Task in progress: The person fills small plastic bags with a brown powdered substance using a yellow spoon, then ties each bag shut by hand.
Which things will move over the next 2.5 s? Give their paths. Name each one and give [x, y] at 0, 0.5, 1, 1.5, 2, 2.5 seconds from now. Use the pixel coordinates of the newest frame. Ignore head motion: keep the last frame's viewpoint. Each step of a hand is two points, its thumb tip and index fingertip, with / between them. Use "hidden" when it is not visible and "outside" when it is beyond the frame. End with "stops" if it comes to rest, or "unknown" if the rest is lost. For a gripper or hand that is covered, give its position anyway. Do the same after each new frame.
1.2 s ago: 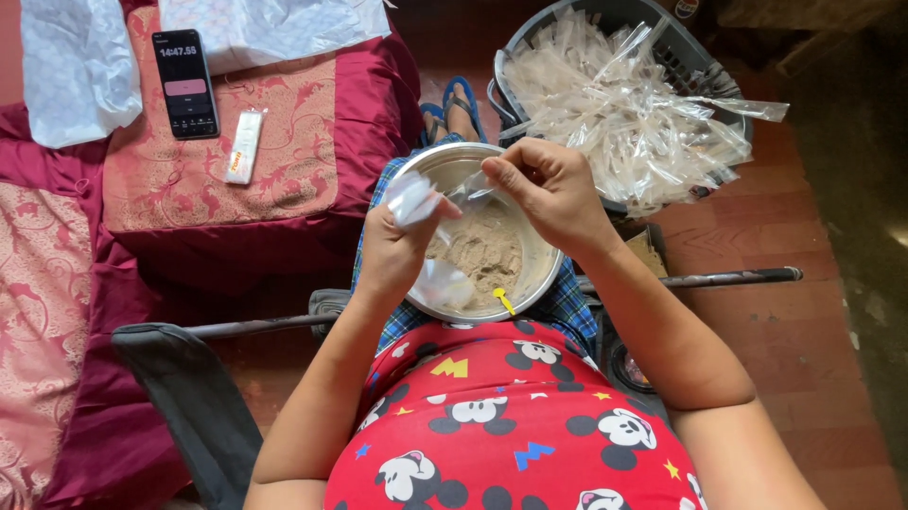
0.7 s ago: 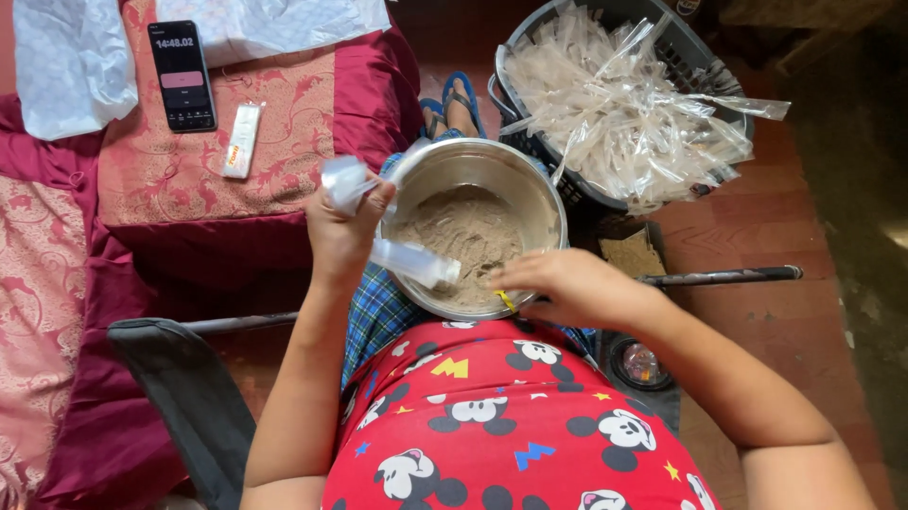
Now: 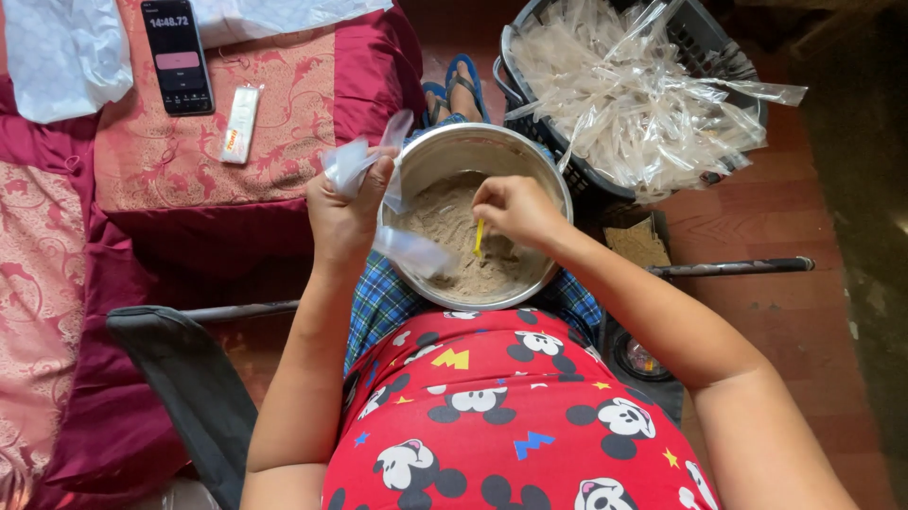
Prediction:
small yellow spoon: [480, 235] [509, 124] [495, 189] [502, 294] stops
bunch of small clear plastic bags: [372, 205] [404, 203] [392, 204] [433, 215] [434, 210] [390, 193]
left hand: [396, 156]/[395, 154] [421, 187]/[411, 173] [413, 171]/[404, 168] [475, 197]/[465, 189] [478, 206]/[479, 192] [409, 151]/[417, 135]
right hand: [470, 216]/[470, 208] [527, 92]/[524, 91] [507, 169]/[500, 169] [472, 168]/[474, 165] [474, 136]/[479, 140] [435, 231]/[441, 239]

